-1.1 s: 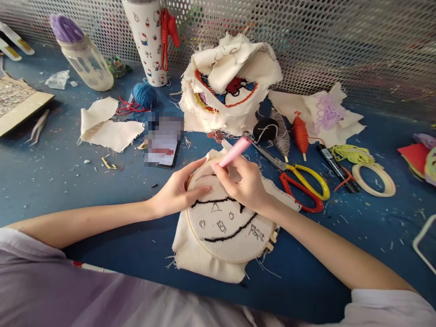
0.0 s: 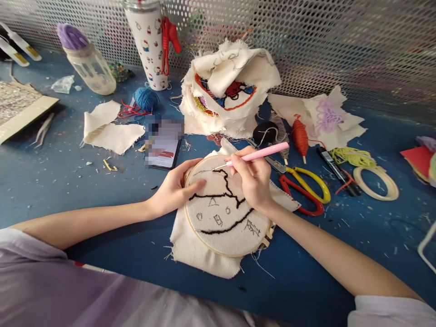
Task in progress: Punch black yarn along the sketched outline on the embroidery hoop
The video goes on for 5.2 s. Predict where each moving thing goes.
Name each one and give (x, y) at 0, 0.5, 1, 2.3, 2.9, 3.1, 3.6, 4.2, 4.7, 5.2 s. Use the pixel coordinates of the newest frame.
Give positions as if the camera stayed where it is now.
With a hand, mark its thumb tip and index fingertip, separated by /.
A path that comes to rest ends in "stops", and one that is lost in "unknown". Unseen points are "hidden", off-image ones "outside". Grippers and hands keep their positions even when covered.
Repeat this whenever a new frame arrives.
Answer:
pink punch needle: (257, 155) (238, 178) (258, 158) (241, 157) (242, 159) (224, 170) (241, 160) (256, 151) (234, 162) (244, 152)
left hand: (209, 180)/(206, 161) (209, 181)/(207, 161) (209, 180)/(208, 161) (210, 180)/(209, 161) (205, 170)/(208, 163) (198, 165)/(208, 160) (194, 160)/(201, 162) (197, 165)/(203, 163) stops
right hand: (232, 155)/(231, 165) (213, 173)/(212, 175) (233, 158)/(232, 165) (213, 164)/(214, 167) (215, 164)/(215, 168) (205, 171)/(206, 174) (215, 163)/(215, 166) (230, 153)/(230, 157) (211, 166)/(212, 168) (218, 161)/(220, 164)

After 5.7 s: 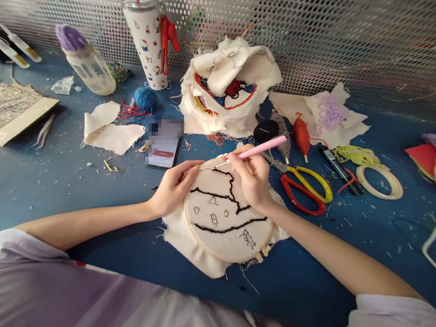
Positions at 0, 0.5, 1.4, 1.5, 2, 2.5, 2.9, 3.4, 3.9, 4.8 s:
pink punch needle: (256, 150) (232, 164) (236, 161) (225, 170) (251, 150) (233, 139) (222, 137) (208, 147) (241, 140) (240, 141)
left hand: (199, 167)/(206, 164) (199, 167)/(207, 162) (198, 165)/(206, 164) (198, 165)/(206, 163) (196, 162)/(201, 162) (196, 164)/(199, 163) stops
right hand: (230, 154)/(232, 161) (211, 168)/(211, 172) (210, 166)/(210, 169) (207, 168)/(206, 172) (225, 155)/(224, 160) (208, 156)/(211, 159) (202, 157)/(207, 160) (198, 165)/(199, 169) (218, 151)/(218, 154) (217, 151)/(218, 155)

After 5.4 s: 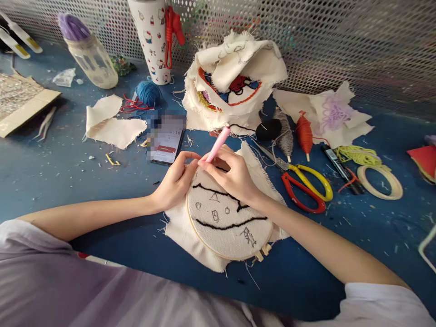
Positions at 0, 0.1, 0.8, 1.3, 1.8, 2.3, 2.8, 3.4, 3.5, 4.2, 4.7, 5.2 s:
pink punch needle: (217, 145) (233, 139) (220, 134) (218, 137) (217, 149) (239, 142) (228, 142) (238, 133) (241, 136) (249, 140) (248, 143) (217, 162)
right hand: (201, 163)/(204, 163) (208, 156)/(209, 159) (203, 153)/(205, 158) (203, 157)/(207, 161) (200, 166)/(203, 170) (221, 147)/(218, 158) (208, 160)/(207, 166) (220, 143)/(218, 155) (222, 144)/(220, 155) (225, 150)/(223, 156) (223, 155)/(221, 161) (208, 165)/(210, 168)

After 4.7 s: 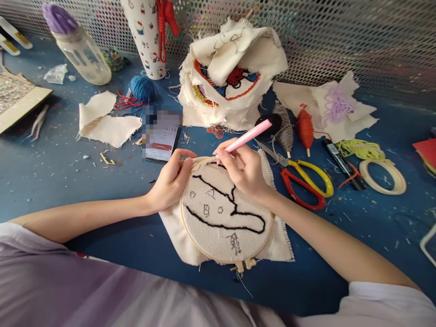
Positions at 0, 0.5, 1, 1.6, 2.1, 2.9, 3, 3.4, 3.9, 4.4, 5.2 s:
pink punch needle: (245, 138) (213, 159) (247, 137) (236, 146) (244, 141) (244, 142) (241, 144) (215, 157) (243, 142) (243, 143) (239, 144)
right hand: (219, 152)/(217, 157) (204, 163)/(207, 166) (224, 145)/(221, 151) (209, 160)/(209, 164) (221, 146)/(219, 155) (218, 149)/(216, 158) (213, 155)/(213, 161) (198, 168)/(203, 173) (218, 150)/(217, 160) (217, 152)/(215, 163) (211, 156)/(211, 165)

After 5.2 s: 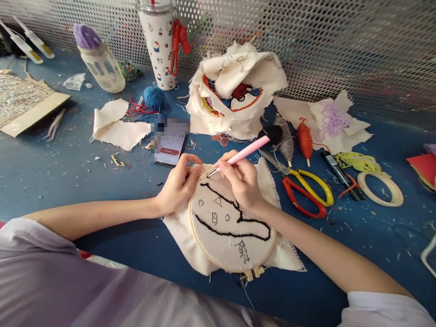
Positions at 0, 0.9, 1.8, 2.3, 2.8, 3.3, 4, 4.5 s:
pink punch needle: (245, 152) (227, 163) (241, 154) (224, 168) (218, 171) (238, 157) (215, 171) (224, 162)
right hand: (218, 162)/(218, 170) (204, 174)/(208, 181) (217, 161)/(216, 170) (203, 175)/(206, 182) (202, 177)/(206, 184) (213, 167)/(211, 173) (192, 184)/(201, 185) (208, 171)/(208, 176)

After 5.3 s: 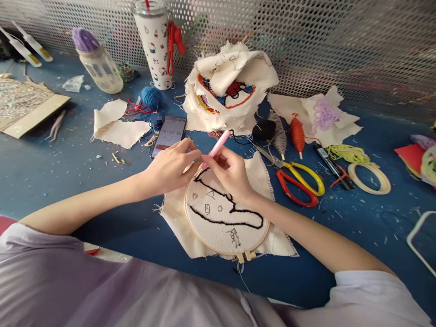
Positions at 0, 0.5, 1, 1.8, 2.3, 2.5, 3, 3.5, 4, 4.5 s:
pink punch needle: (217, 147) (207, 146) (200, 144) (197, 136) (198, 138) (199, 141) (199, 144) stops
red and yellow scissors: (287, 171) (287, 171) (287, 171) (287, 171) (284, 168) (284, 171) (267, 177) (260, 181) (252, 189) (249, 187)
right hand: (203, 158)/(208, 162) (206, 162)/(206, 166) (206, 189)/(194, 186) (234, 179)/(232, 176) (294, 188)/(301, 177) (298, 190)/(302, 180) (267, 194)/(266, 182) (266, 195)/(259, 177) (261, 198)/(257, 187) (260, 195)/(250, 179)

